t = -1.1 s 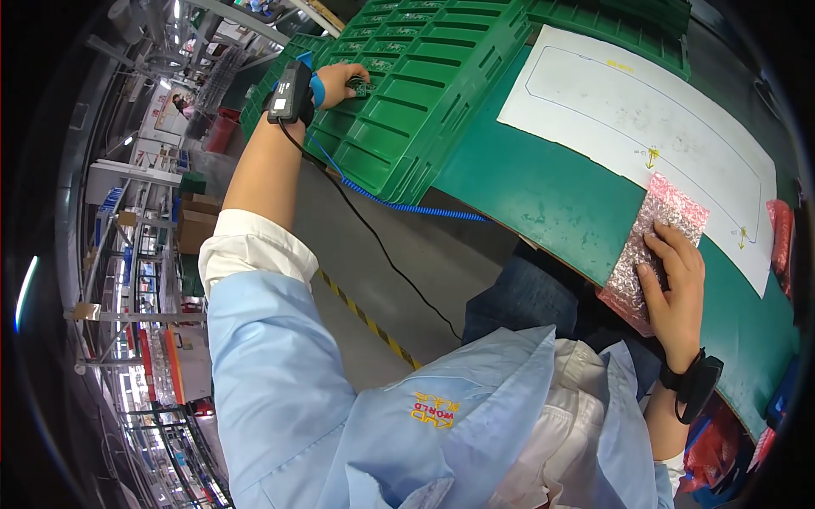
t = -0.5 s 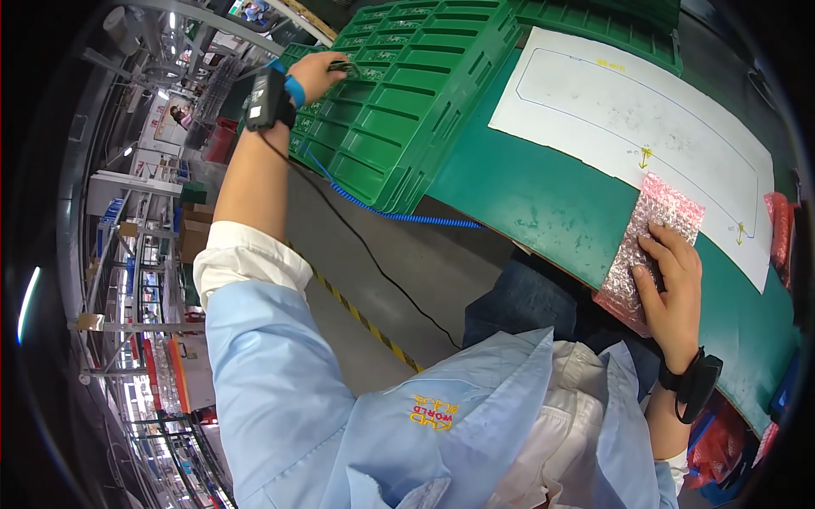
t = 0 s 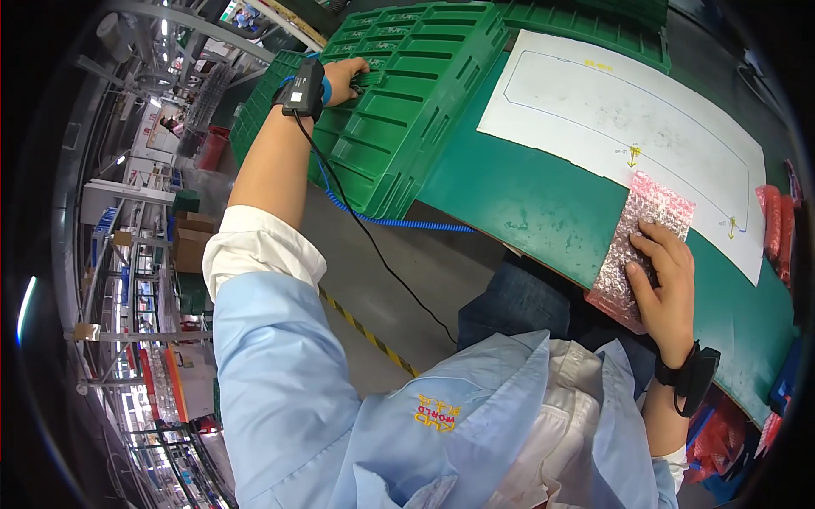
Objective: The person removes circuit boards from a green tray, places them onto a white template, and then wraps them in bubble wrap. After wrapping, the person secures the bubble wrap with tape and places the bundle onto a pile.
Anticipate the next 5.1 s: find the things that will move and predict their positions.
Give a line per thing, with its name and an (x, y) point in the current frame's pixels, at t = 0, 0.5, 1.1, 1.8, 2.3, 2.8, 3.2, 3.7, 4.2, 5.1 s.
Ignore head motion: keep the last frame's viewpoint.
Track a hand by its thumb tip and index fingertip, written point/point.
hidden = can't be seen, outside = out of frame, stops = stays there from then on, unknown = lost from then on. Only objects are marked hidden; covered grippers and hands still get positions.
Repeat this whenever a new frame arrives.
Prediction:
bunch of green circuit boards: (365, 79) (349, 45) (548, 115) (554, 111) stops
bunch of green circuit boards: hidden hidden hidden hidden hidden hidden hidden (387, 65) (389, 54) (398, 46)
left hand: (354, 94)/(365, 72) (360, 57)/(345, 36) (533, 98)/(521, 71) (528, 91)/(502, 58) (531, 82)/(504, 52) (366, 59)/(364, 50) (306, 93)/(305, 86) (376, 65)/(380, 55) (379, 60)/(392, 46) (386, 48)/(398, 39)

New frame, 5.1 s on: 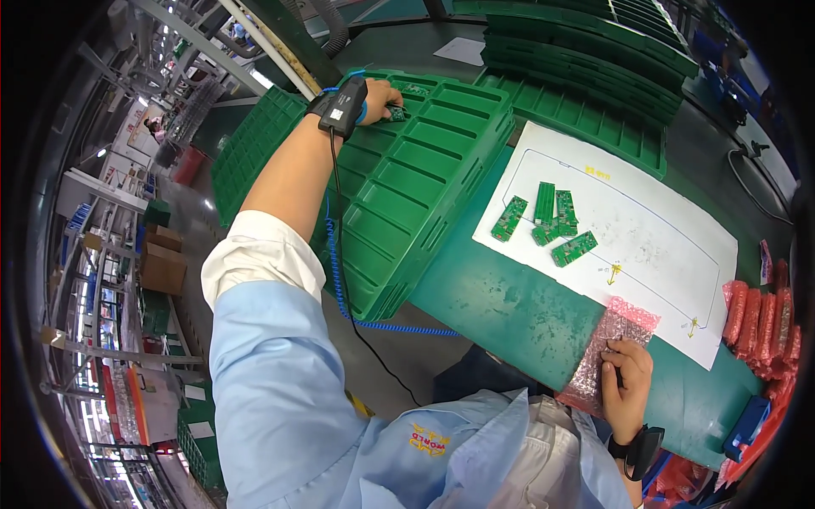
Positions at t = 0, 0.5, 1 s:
bunch of green circuit boards: (396, 113) (381, 118) (402, 90)
left hand: (384, 114)/(397, 105) (376, 104)/(382, 94) (401, 90)/(410, 72)

